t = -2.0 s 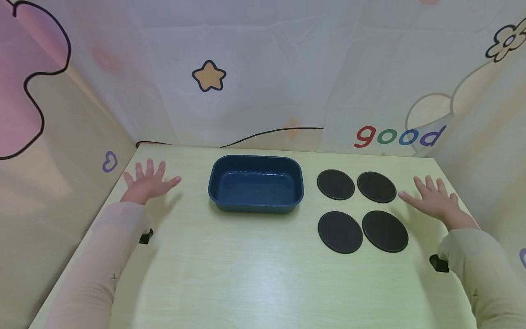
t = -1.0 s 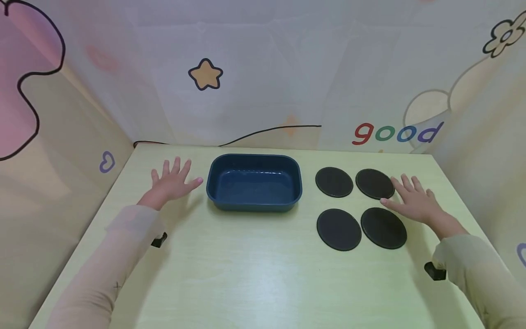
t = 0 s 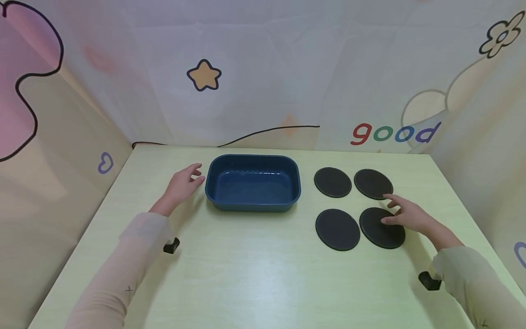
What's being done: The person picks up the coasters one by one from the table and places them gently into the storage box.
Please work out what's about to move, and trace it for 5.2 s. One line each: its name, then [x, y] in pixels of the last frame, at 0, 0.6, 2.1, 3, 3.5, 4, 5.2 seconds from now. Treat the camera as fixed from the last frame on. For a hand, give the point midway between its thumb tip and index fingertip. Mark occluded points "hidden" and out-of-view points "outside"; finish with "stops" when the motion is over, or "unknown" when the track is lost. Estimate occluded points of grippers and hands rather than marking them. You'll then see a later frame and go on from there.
round black coaster: [382, 228] [382, 228] [382, 230] [380, 219] [357, 200] [333, 187] [267, 177]
right hand: [375, 205] [375, 210] [378, 213] [381, 198] [363, 183] [342, 173] [282, 166]

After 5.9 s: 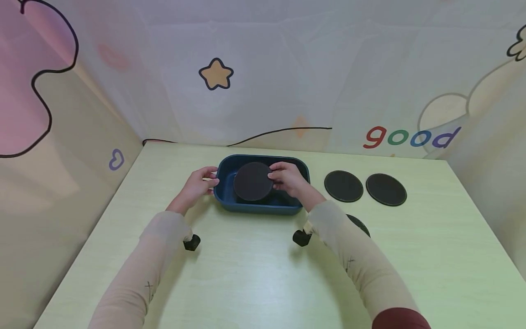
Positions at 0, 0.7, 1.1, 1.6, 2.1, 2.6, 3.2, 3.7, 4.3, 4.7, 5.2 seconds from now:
right hand: [271, 172] [268, 180] [275, 180] [289, 185] [315, 190] [335, 195] [350, 206] [348, 211] stops

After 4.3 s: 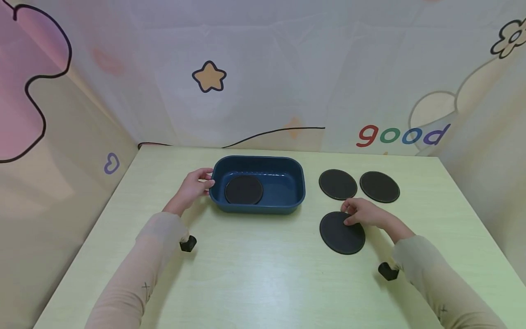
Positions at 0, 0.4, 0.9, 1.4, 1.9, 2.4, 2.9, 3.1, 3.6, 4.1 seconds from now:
round black coaster: [342, 233] [342, 233] [342, 231] [342, 230] [332, 218] [308, 194] [287, 180] [279, 178] [257, 180] [246, 183]
right hand: [340, 214] [342, 214] [343, 211] [344, 207] [339, 197] [322, 181] [304, 170] [297, 168] [276, 171] [265, 175]

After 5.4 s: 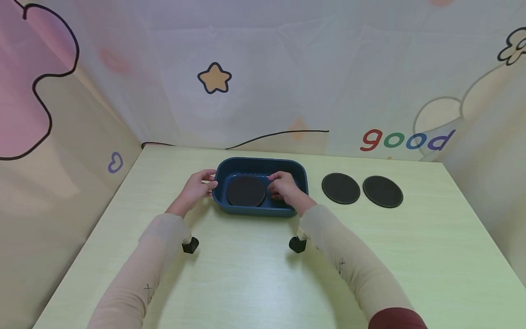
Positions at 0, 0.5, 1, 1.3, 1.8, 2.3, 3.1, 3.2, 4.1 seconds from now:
round black coaster: [340, 188] [340, 188] [340, 188] [340, 188] [340, 188] [340, 188] [340, 190] [339, 192] [337, 202]
right hand: [271, 181] [277, 179] [295, 174] [311, 168] [327, 167] [334, 171] [337, 177] [337, 178] [336, 191]

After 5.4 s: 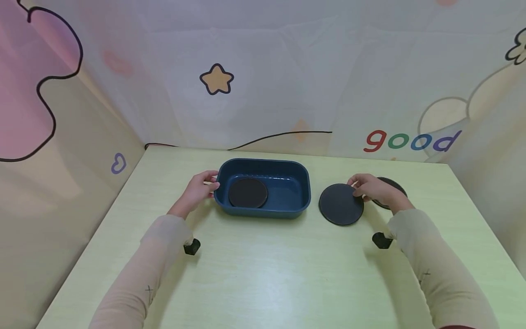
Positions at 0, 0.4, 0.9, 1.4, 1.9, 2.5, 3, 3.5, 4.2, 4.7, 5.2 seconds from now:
round black coaster: [341, 205] [342, 200] [338, 191] [318, 181] [296, 177] [269, 179] [253, 184] [247, 187] [248, 191] stops
right hand: [347, 188] [350, 184] [347, 177] [330, 170] [310, 168] [286, 170] [271, 175] [265, 178] [267, 182] [275, 174] [292, 170]

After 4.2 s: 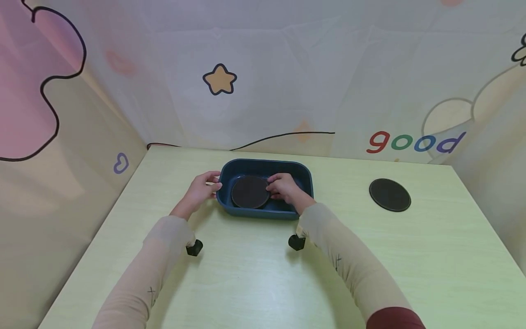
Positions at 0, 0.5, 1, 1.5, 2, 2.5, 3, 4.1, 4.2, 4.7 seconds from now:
round black coaster: [390, 195] [390, 195] [390, 195] [390, 195] [390, 195] [390, 195] [390, 195] [385, 200] [382, 202] [374, 207]
right hand: [269, 183] [277, 175] [294, 171] [320, 168] [347, 168] [368, 174] [380, 178] [383, 187] [381, 189] [373, 196]

